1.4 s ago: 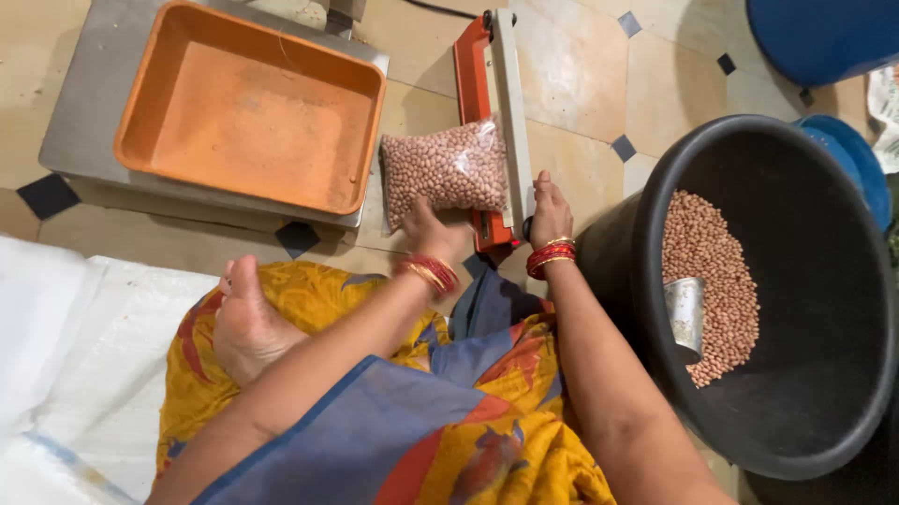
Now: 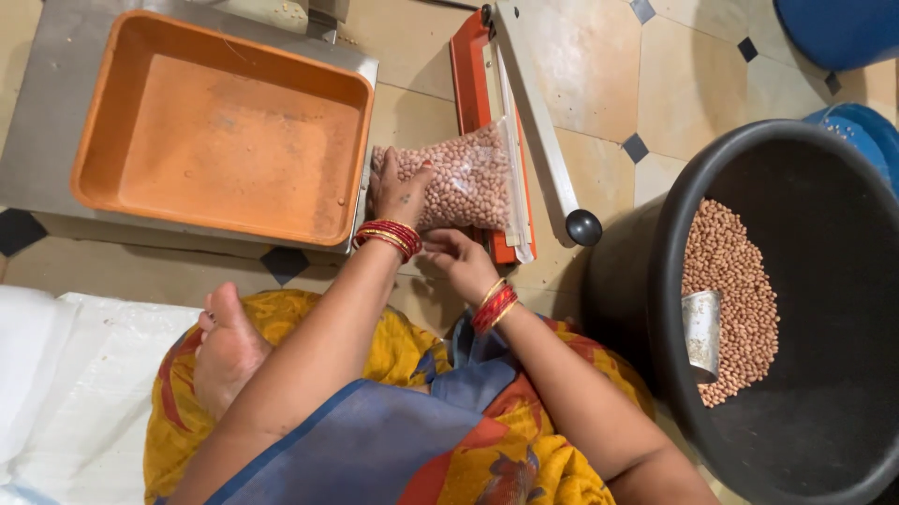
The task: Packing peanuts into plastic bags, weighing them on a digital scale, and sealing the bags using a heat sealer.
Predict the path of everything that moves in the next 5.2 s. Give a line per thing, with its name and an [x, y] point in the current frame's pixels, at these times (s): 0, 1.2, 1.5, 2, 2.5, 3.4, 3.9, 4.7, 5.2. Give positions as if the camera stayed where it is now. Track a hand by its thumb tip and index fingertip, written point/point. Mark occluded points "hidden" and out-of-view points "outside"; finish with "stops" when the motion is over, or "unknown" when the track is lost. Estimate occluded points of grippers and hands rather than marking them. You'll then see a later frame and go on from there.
sealed bag of peanuts: [449, 181] [391, 258] hidden hidden hidden hidden hidden hidden hidden
clear plastic bag: hidden hidden hidden hidden outside outside [401, 390] [427, 378] [380, 323]
steel scoop: [700, 334] [700, 334] [700, 334] [700, 334] [700, 334] [700, 334] [700, 334] [700, 334] [659, 285]
left hand: [432, 167]/[385, 143] outside unknown
right hand: [433, 253]/[427, 237] [478, 215]/[484, 187] [466, 221]/[462, 202] [446, 241]/[438, 226] [434, 243]/[432, 226] [422, 250]/[418, 235] [474, 272]/[464, 254] [511, 378]/[498, 372] [609, 281]/[612, 279]

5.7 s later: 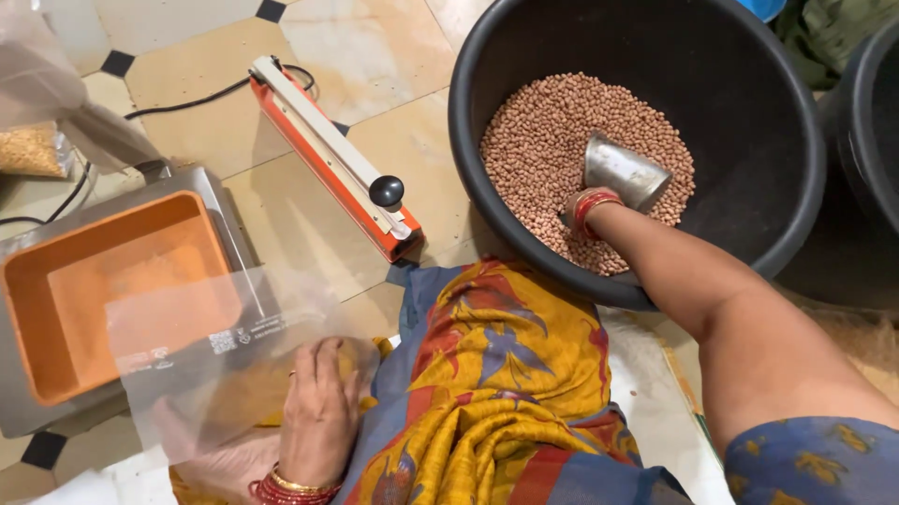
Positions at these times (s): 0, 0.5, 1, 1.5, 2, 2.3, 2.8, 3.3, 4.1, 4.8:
clear plastic bag: [239, 358] [250, 375] [268, 360] [307, 334] [336, 325] [345, 324] [448, 121] [515, 136] [552, 79] [532, 90]
steel scoop: [625, 174] [629, 163] [694, 108] [591, 227] [632, 137] [547, 187] [583, 123] [658, 98] [692, 103] [564, 178]
left hand: [356, 376]/[338, 338] [343, 380]/[342, 327] [350, 386]/[356, 330] [353, 387]/[361, 329] [363, 383]/[378, 320] [364, 380]/[375, 311] [514, 179]/[533, 98] [564, 152]/[551, 113] [547, 95]/[519, 30] [511, 98]/[480, 45]
right hand: [589, 218]/[589, 211] [570, 177]/[591, 173] [628, 159]/[633, 155] [557, 210]/[557, 212] [590, 147]/[597, 137] [536, 183]/[526, 183] [634, 81]/[642, 89] [675, 89]/[679, 80] [626, 139]/[636, 135] [577, 168]/[578, 162]

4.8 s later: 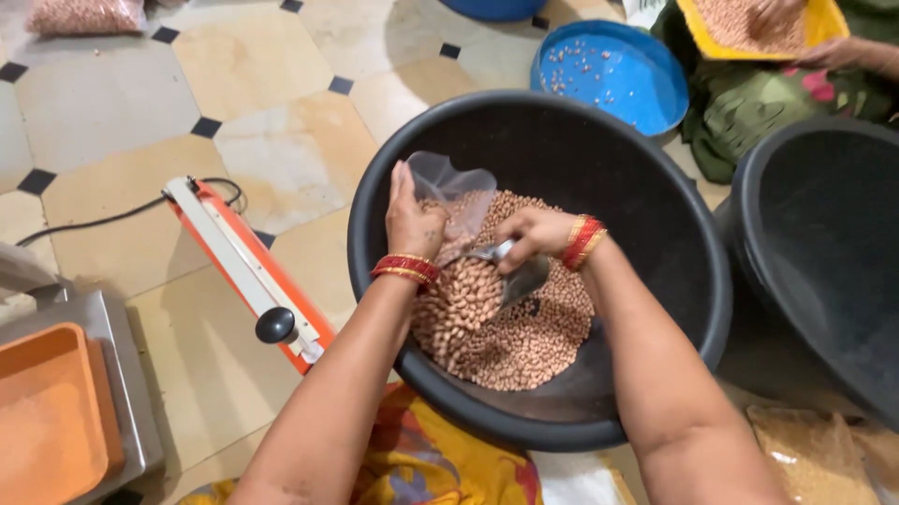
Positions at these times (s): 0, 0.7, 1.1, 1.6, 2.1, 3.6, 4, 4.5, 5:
clear plastic bag: [452, 203] [463, 221] [473, 205] [455, 219] [459, 230] [455, 233] [466, 253] [389, 264] [94, 459]
steel scoop: [492, 285] [532, 160] [597, 156] [509, 294] [552, 161] hidden [556, 249] stops
left hand: [437, 208]/[405, 159] [478, 221]/[456, 161] [463, 221]/[439, 162] [444, 209]/[409, 157] [458, 230]/[437, 171] [478, 250]/[462, 248] [508, 217]/[485, 223] [361, 204]/[302, 239] outside
right hand: [506, 272]/[508, 265] [494, 222]/[502, 219] [551, 178]/[558, 177] [489, 288]/[489, 276] [554, 187]/[567, 182] [503, 200]/[489, 181] [516, 156]/[512, 147] [463, 213]/[471, 231] [487, 289]/[492, 291]

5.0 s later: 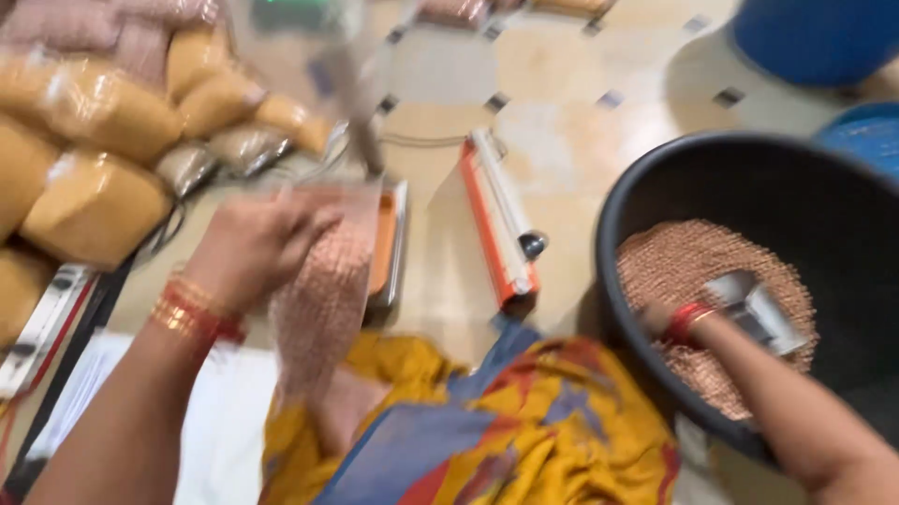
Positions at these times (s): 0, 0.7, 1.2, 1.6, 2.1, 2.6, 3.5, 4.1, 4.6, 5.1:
clear plastic bag: [326, 288] [355, 243] [365, 239] stops
left hand: [331, 223]/[319, 216] [358, 273]/[353, 269] [467, 345]/[466, 337] [482, 343]/[478, 338] [484, 335]/[490, 336] [490, 334]/[485, 327] [494, 331]/[489, 323] [489, 325]/[496, 321] [489, 326]/[494, 320] [484, 329]/[483, 323]
right hand: [623, 316]/[625, 322] [663, 280]/[662, 293] [698, 238]/[695, 254] [470, 157]/[467, 178] [348, 180]/[353, 190] [697, 273]/[692, 285] [686, 196]/[678, 209] [325, 210]/[339, 214] [504, 151]/[500, 174] [684, 268]/[682, 295]

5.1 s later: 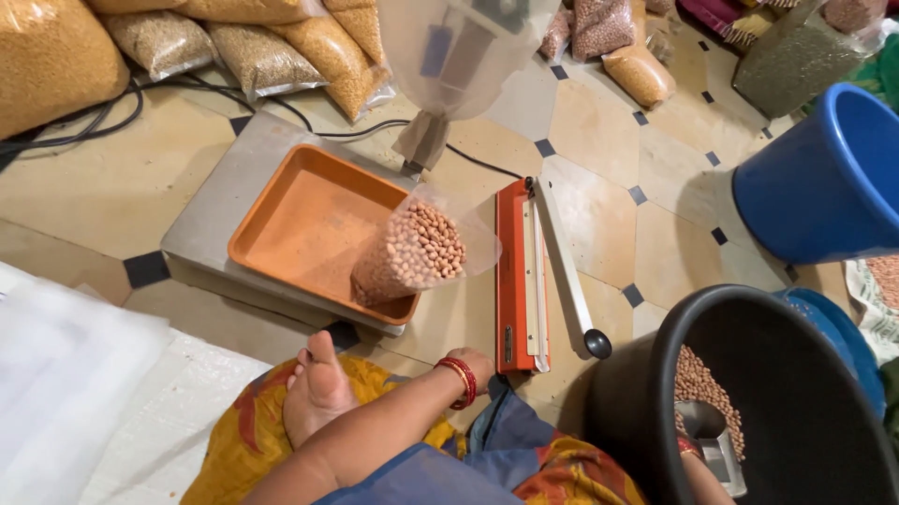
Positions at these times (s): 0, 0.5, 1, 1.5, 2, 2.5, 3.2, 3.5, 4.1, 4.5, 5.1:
clear plastic bag: [416, 247] [416, 247] [416, 247] [416, 247] [416, 247] [416, 247] [442, 221] [526, 305] [499, 358] [445, 327] [425, 324]
left hand: [480, 386]/[479, 377] [482, 384]/[475, 373] [466, 382]/[462, 379] [456, 209]/[449, 208] [542, 228]/[540, 220] [654, 340]/[665, 316] [488, 188]/[453, 186] [603, 271]/[558, 262] [537, 352]/[515, 340] [416, 308]/[427, 291] [366, 272]/[362, 273]
right hand: [665, 394]/[652, 416] [681, 391]/[682, 390] [478, 362]/[481, 358] [496, 365]/[492, 362] [505, 361]/[498, 356] [505, 358]/[495, 354] [503, 354]/[496, 351] [516, 328]/[496, 329] [583, 330]/[571, 331] [535, 326]/[525, 326] [546, 336]/[541, 346]

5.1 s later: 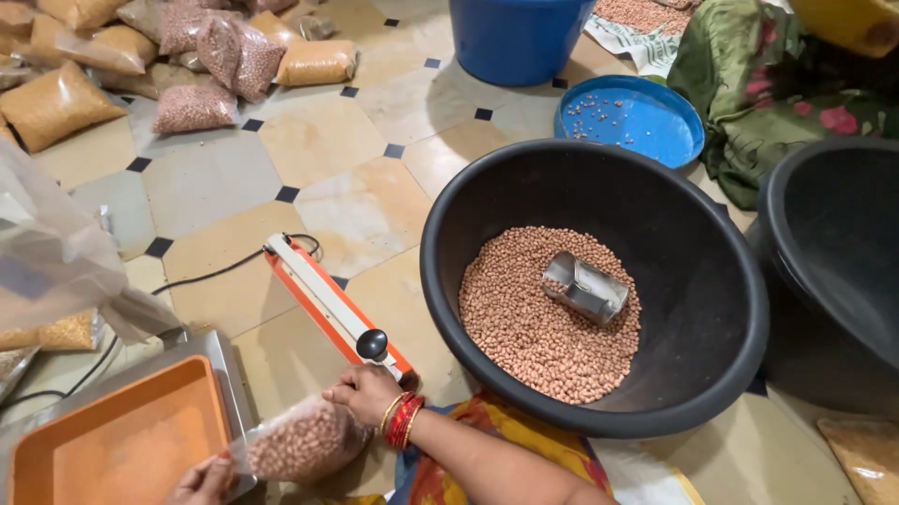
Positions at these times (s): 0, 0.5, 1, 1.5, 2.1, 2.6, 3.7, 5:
clear plastic bag: [302, 440] [301, 435] [276, 467] [283, 456] [285, 452] [269, 459] [309, 398] [331, 357]
left hand: [221, 456]/[226, 456] [224, 444]/[233, 445] [209, 458]/[219, 458] outside outside outside [400, 440]/[397, 423] [350, 404]/[359, 412]
right hand: [325, 394]/[340, 398] [327, 385]/[336, 392] [297, 460]/[295, 433] [300, 447]/[301, 426] [302, 444]/[298, 424] [306, 440]/[306, 420] [326, 363]/[342, 356] [376, 314]/[387, 318]

